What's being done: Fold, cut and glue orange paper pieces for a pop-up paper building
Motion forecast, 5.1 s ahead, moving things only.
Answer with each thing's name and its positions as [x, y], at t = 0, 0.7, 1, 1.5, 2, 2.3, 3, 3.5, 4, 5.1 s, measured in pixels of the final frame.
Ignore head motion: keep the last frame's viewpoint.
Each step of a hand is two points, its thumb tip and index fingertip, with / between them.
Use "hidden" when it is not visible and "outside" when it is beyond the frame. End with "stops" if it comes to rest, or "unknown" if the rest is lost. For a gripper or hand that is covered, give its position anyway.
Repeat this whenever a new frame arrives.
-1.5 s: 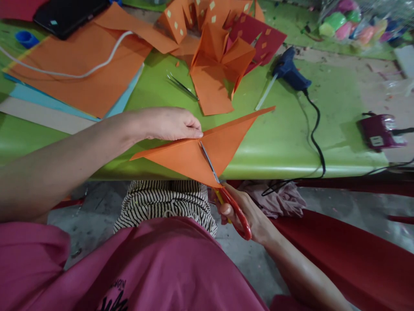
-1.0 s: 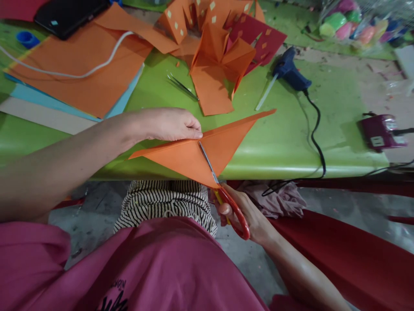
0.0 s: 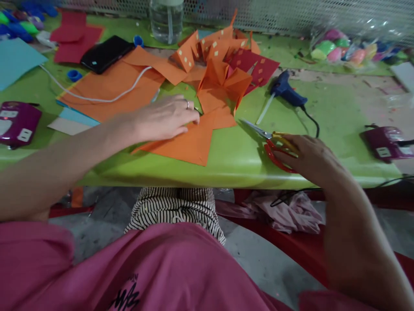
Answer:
folded orange paper triangle: [193, 141] [190, 149] [190, 158] [190, 158] [191, 153] [191, 153] [191, 154] stops
left hand: [187, 130]/[193, 124] [180, 169]/[187, 155] [179, 171]/[187, 166] [175, 172]/[183, 171] [178, 156]/[180, 136] [180, 154]/[184, 151] [185, 171]/[183, 148] [180, 169]/[178, 169] [179, 162]/[182, 151] [182, 166]/[189, 153]
right hand: [269, 147]/[274, 137] [201, 181]/[199, 161] [204, 176]/[197, 171] [207, 176]/[199, 173] [206, 157]/[206, 148] [206, 153]/[205, 149] [204, 167]/[202, 162] [203, 168]/[202, 165] [203, 162]/[208, 155] [200, 156]/[197, 155]

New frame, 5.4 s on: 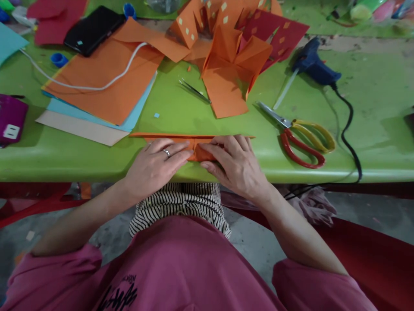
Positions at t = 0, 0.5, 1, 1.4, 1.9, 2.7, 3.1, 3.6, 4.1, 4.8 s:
left hand: [183, 161]/[192, 152] [177, 167]/[191, 158] [183, 176]/[191, 160] [188, 181]/[191, 159] [192, 187]/[192, 159] [197, 191]/[195, 159] [195, 190]/[196, 160] [197, 194]/[192, 161] [177, 189]/[172, 158] [186, 187]/[189, 169]
right hand: [201, 165]/[200, 145] [208, 163]/[201, 152] [202, 176]/[198, 157] [197, 177]/[200, 156] [197, 177]/[198, 155] [197, 180]/[199, 155] [211, 182]/[217, 159] [190, 180]/[190, 156] [189, 178]/[188, 158] [228, 168]/[227, 158]

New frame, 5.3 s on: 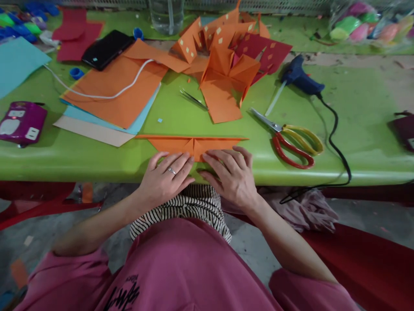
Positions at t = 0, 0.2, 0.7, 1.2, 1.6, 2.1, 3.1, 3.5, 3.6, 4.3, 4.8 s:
folded orange paper triangle: [193, 149] [193, 151] [194, 149] [193, 150] [196, 151] [201, 152] [205, 151] stops
left hand: [191, 176]/[193, 160] [190, 176]/[193, 160] [200, 180]/[195, 157] [195, 177]/[193, 140] [199, 182]/[194, 148] [198, 165]/[193, 154] [198, 160]/[201, 149] [201, 156]/[196, 152] [203, 152]/[195, 150] [204, 149]/[200, 150] [204, 147]/[202, 149]
right hand: [203, 171]/[201, 155] [203, 171]/[201, 157] [199, 147]/[198, 137] [193, 159]/[198, 143] [198, 171]/[199, 152] [209, 166]/[206, 158] [217, 160]/[209, 154] [212, 150]/[208, 150] [214, 149]/[209, 149] [214, 156]/[213, 154] [215, 153]/[215, 152]

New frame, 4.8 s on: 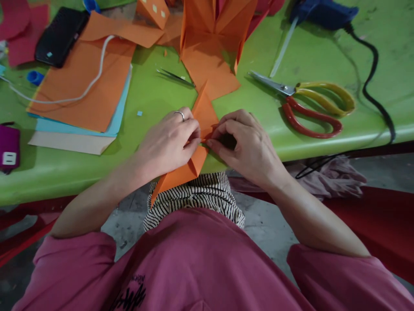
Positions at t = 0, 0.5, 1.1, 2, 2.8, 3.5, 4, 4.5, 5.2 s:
folded orange paper triangle: [199, 141] [197, 141] [198, 140] [200, 140] [200, 138] [198, 134] [204, 129] [205, 131] [181, 131]
left hand: [196, 135]/[195, 137] [188, 139]/[194, 135] [189, 141]/[195, 139] [191, 153]/[199, 139] [193, 156]/[201, 139] [207, 177]/[208, 146] [223, 185]/[209, 137] [210, 171]/[210, 136] [177, 159]/[176, 142]
right hand: [210, 140]/[210, 139] [212, 140]/[209, 137] [212, 138]/[211, 138] [221, 133]/[215, 132] [223, 155]/[210, 138] [227, 141]/[214, 127] [231, 142]/[219, 128] [237, 136]/[230, 120] [203, 148]/[205, 113]

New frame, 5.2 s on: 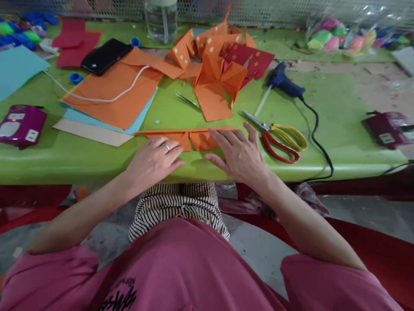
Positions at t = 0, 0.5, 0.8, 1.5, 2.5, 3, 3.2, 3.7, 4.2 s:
folded orange paper triangle: [190, 140] [186, 144] [186, 144] [185, 146] [182, 146] [179, 144] [179, 146] [179, 145] [175, 146]
left hand: [182, 161]/[183, 148] [175, 158]/[181, 151] [176, 157]/[185, 145] [173, 158]/[176, 151] [167, 154]/[174, 150] [167, 148]/[171, 148] [167, 147]/[169, 149] [167, 149]/[168, 151] [163, 163]/[171, 153]
right hand: [204, 155]/[209, 130] [192, 148]/[189, 134] [190, 147]/[190, 138] [191, 148]/[190, 139] [190, 150]/[183, 143] [184, 149]/[180, 144] [185, 152]/[182, 152] [181, 147]/[178, 149] [176, 146]/[178, 150]

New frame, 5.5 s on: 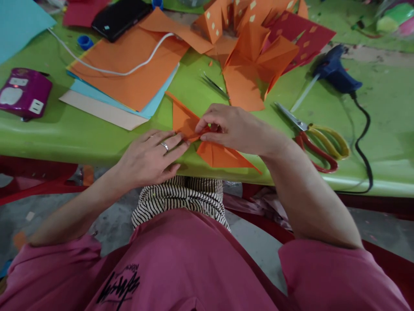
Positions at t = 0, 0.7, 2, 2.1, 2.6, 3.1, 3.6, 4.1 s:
right hand: [199, 135]/[196, 135] [200, 132]/[198, 135] [208, 147]/[198, 134] [212, 140]/[202, 130] [208, 136]/[203, 133] [208, 139]/[197, 134] [208, 145]/[195, 138] [204, 145]/[193, 136]

